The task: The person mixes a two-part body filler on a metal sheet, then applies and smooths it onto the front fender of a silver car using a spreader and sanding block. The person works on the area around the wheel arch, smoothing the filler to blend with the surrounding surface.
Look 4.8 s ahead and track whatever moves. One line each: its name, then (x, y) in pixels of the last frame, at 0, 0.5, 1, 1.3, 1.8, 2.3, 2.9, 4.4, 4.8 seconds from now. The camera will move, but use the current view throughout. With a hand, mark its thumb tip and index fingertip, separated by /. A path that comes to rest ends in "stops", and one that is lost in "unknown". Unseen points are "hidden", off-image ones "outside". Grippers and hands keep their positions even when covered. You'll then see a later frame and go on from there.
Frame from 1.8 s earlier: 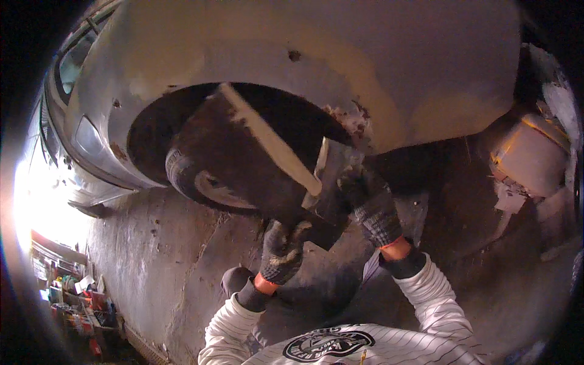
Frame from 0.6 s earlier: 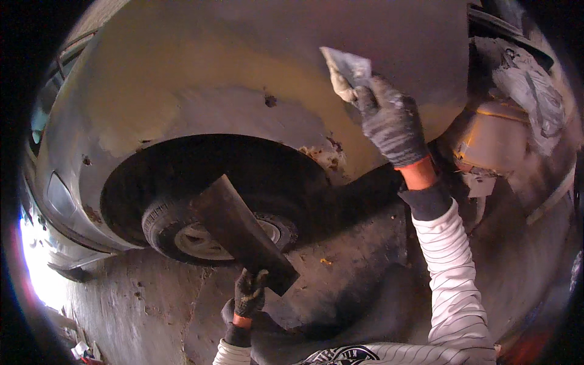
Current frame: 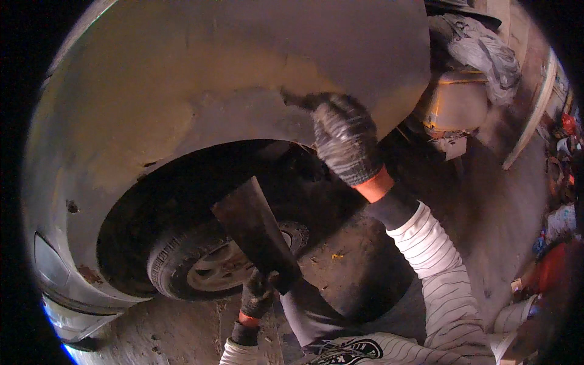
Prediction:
long dark metal sheet: (257, 233) (259, 229) (266, 249) (265, 252) (284, 255) (294, 256) (307, 269) (315, 106) (290, 66)
small metal filler spreader: (305, 100) (332, 84) (329, 84) (345, 102) (332, 85) (303, 144) (319, 227) (386, 179) (334, 140)
left hand: (275, 279)/(273, 267) (260, 274)/(256, 264) (260, 293)/(257, 284) (260, 287)/(257, 282) (266, 282)/(272, 279) (287, 290)/(288, 278) (317, 286)/(313, 262) (257, 142)/(272, 116) (264, 72)/(286, 59)
right hand: (320, 113)/(316, 105) (336, 106)/(332, 91) (334, 109)/(334, 98) (347, 123)/(349, 108) (338, 109)/(340, 93) (323, 166)/(313, 144) (335, 235)/(317, 227) (391, 144)/(402, 116) (345, 109)/(354, 93)

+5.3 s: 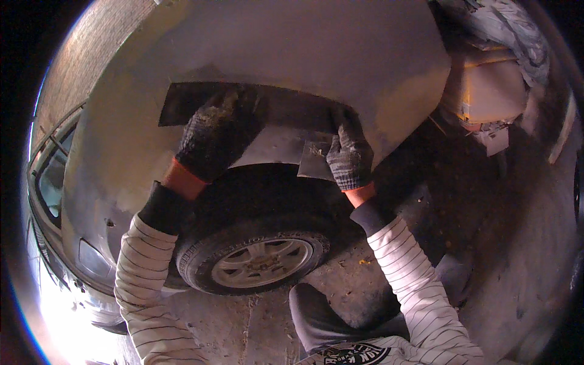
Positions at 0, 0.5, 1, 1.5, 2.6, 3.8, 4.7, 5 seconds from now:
long dark metal sheet: (265, 105) (256, 123) (267, 92) (263, 107) (259, 98) (258, 105) (259, 91) (260, 123)
small metal filler spreader: (319, 160) (321, 175) (320, 152) (311, 167) (313, 155) (316, 166) (313, 157) (326, 187)
left hand: (235, 122)/(261, 97) (232, 132)/(250, 110) (236, 108)/(260, 87) (228, 124)/(262, 99) (233, 118)/(257, 95) (228, 129)/(259, 102) (227, 112)/(255, 88) (227, 141)/(256, 115)
right hand: (331, 134)/(338, 108) (334, 142)/(331, 116) (332, 123)/(336, 94) (323, 147)/(326, 113) (330, 135)/(330, 103) (331, 142)/(331, 112) (324, 132)/(324, 101) (333, 153)/(331, 123)

